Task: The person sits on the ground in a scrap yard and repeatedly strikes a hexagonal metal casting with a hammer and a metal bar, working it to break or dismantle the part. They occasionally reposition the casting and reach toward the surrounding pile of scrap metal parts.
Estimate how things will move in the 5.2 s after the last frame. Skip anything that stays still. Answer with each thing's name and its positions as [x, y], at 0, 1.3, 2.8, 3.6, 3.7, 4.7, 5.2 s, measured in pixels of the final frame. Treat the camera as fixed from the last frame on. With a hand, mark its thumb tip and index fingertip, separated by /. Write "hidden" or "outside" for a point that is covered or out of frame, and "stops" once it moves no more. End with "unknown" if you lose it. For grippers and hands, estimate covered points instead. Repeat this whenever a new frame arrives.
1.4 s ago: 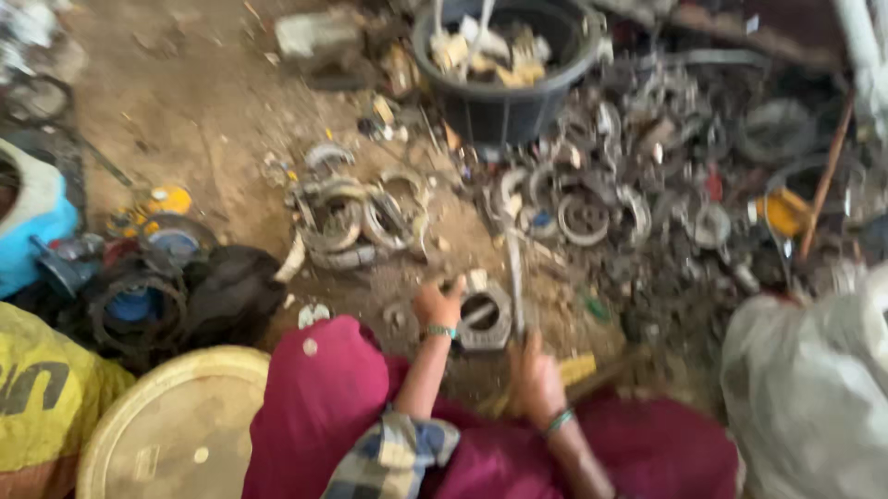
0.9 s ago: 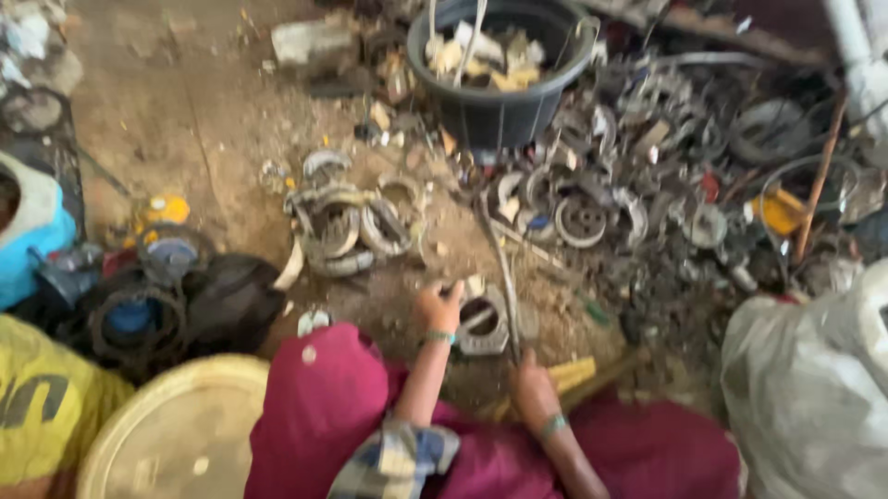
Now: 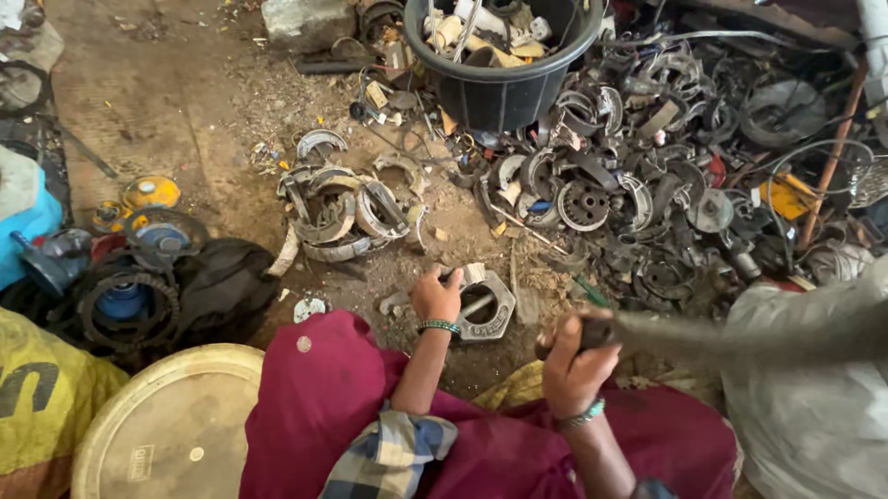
curved machete with dark handle: [721, 344] [530, 286] [521, 267] [727, 333] [622, 314] [648, 236] [537, 254]
right hand: [563, 330]/[572, 327] [513, 335]/[525, 332] [516, 342]/[534, 331] [565, 327]/[570, 325] [531, 329]/[544, 323] [560, 326]/[573, 322] [524, 338]/[543, 333]

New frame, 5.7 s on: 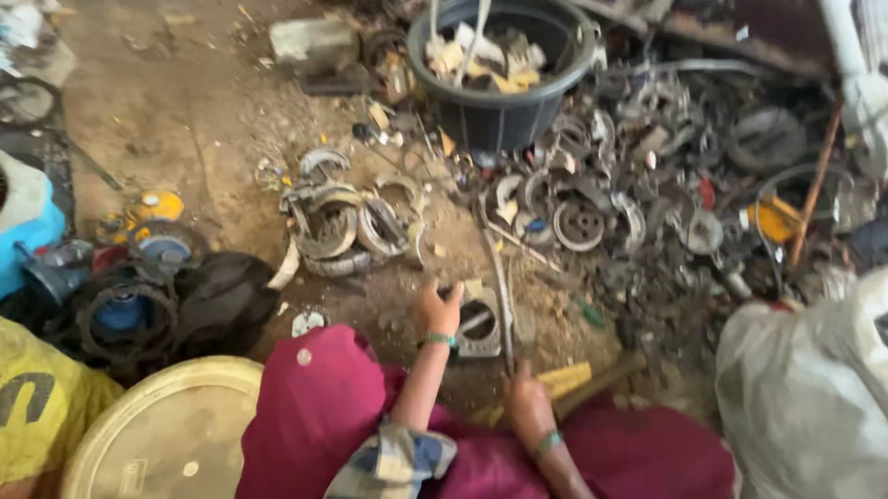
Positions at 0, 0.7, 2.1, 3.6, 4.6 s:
curved machete with dark handle: [501, 291] [552, 262] [724, 283] [484, 309] [716, 384]
left hand: [464, 280]/[443, 273] [462, 286]/[436, 281] [461, 290]/[441, 291] [457, 288]/[439, 287] [458, 288]/[429, 285]
right hand: [505, 372]/[519, 348] [533, 353]/[555, 347] [584, 348]/[589, 344] [493, 370]/[507, 361] [558, 349]/[566, 347]

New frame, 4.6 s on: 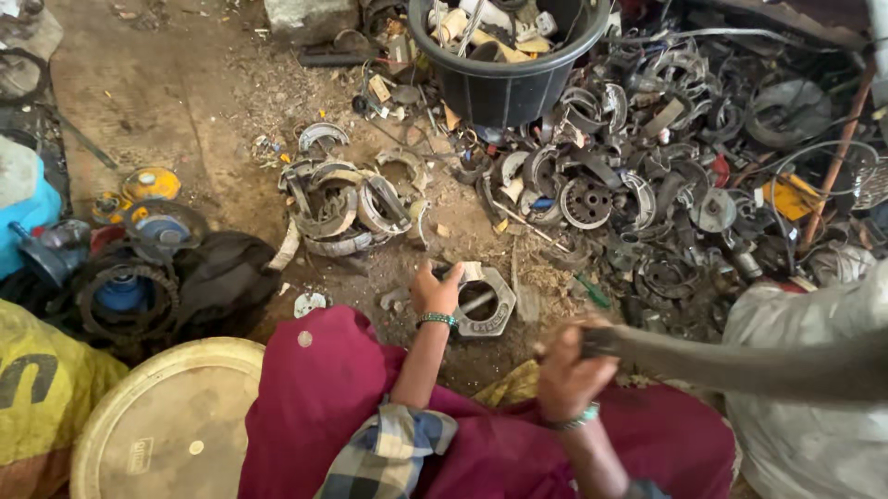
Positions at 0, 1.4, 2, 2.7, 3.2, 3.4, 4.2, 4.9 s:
curved machete with dark handle: [721, 366] [494, 275] [488, 286] [519, 268] [493, 283] [604, 241] [682, 302] [530, 286]
right hand: [562, 329]/[570, 327] [496, 348]/[514, 340] [496, 347]/[514, 330] [508, 334]/[528, 322] [496, 340]/[510, 339] [545, 332]/[558, 332] [547, 332]/[558, 326] [525, 344]/[538, 326]

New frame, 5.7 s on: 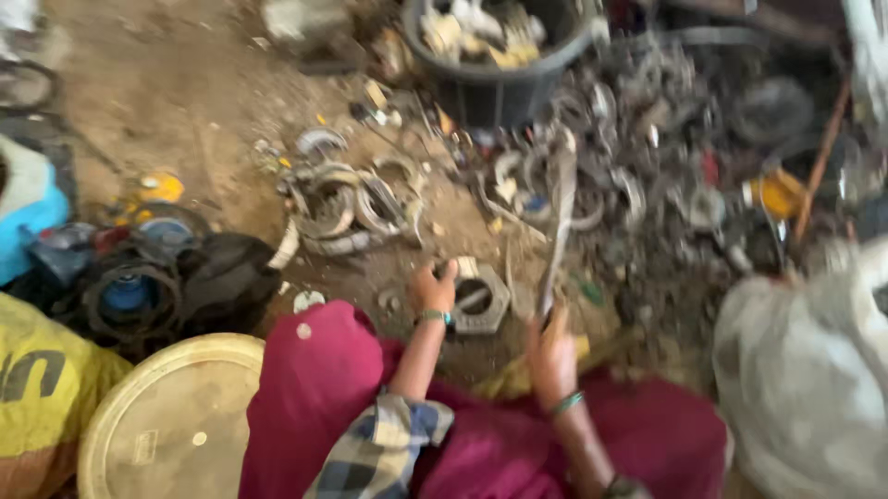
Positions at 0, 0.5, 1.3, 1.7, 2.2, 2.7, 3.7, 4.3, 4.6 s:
curved machete with dark handle: [561, 233] [520, 271] [656, 259] [566, 235] [486, 261] [485, 289] [532, 287] [524, 290] [487, 297]
small curved brake shoe with pale lining: [455, 268] [450, 268] [454, 273] [455, 270] [457, 272] [458, 273] [438, 277] [453, 283] [453, 282]
left hand: [455, 261]/[440, 264] [452, 261]/[440, 262] [454, 269]/[440, 270] [456, 264]/[442, 266] [458, 269]/[443, 267] [457, 267]/[443, 267] [438, 264]/[422, 259] [455, 278]/[448, 273] [454, 282]/[443, 274]
right hand: [529, 321]/[546, 319] [515, 329]/[529, 326] [542, 329]/[552, 332] [531, 325]/[546, 319] [495, 337]/[513, 330] [495, 343]/[511, 341] [517, 354]/[526, 351] [507, 360]/[523, 351] [498, 366]/[511, 363]

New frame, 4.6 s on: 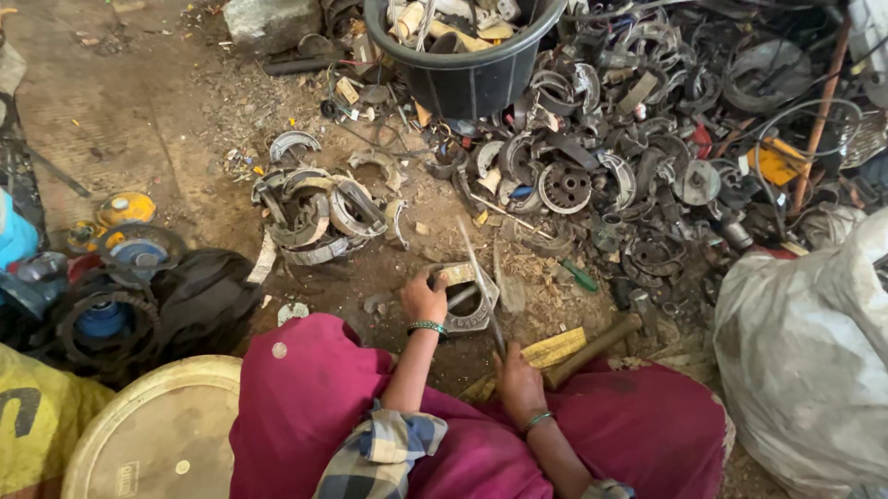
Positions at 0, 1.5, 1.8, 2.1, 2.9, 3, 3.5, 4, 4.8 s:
curved machete with dark handle: [481, 288] [496, 279] [643, 294] [501, 273] [615, 277] [521, 262] [563, 258] [667, 296] [517, 270]
small curved brake shoe with pale lining: [445, 276] [462, 276] [466, 279] [466, 276] [466, 282] [468, 282] [472, 288] stops
left hand: [446, 275]/[435, 268] [469, 291]/[467, 271] [469, 295]/[466, 271] [468, 293]/[465, 276] [465, 291]/[467, 275] [466, 290]/[467, 273] [471, 294]/[474, 283] stops
right hand: [496, 357]/[510, 353] [508, 345]/[523, 334] [542, 340]/[553, 339] [509, 344]/[523, 339] [534, 338]/[550, 339] [520, 341]/[539, 335] [529, 343]/[544, 337] [543, 341]/[554, 343] [518, 347]/[533, 344]

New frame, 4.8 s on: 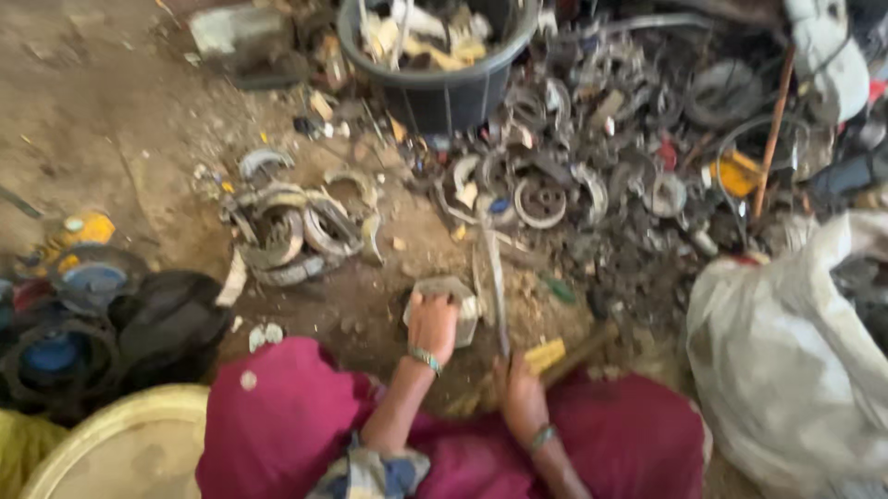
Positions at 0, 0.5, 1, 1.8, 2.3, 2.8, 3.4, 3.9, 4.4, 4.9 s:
curved machete with dark handle: [495, 284] [489, 293] [481, 302] [629, 289] [578, 264] [541, 271] [605, 264] [537, 270] [502, 282] [483, 295]
right hand: [498, 362]/[513, 359] [493, 362]/[507, 361] [488, 363]/[501, 361] [532, 361]/[541, 361] [528, 360]/[538, 361] [519, 358]/[531, 357] [537, 355]/[546, 358] [515, 356]/[529, 356] [504, 359]/[518, 359] [492, 364]/[506, 360]

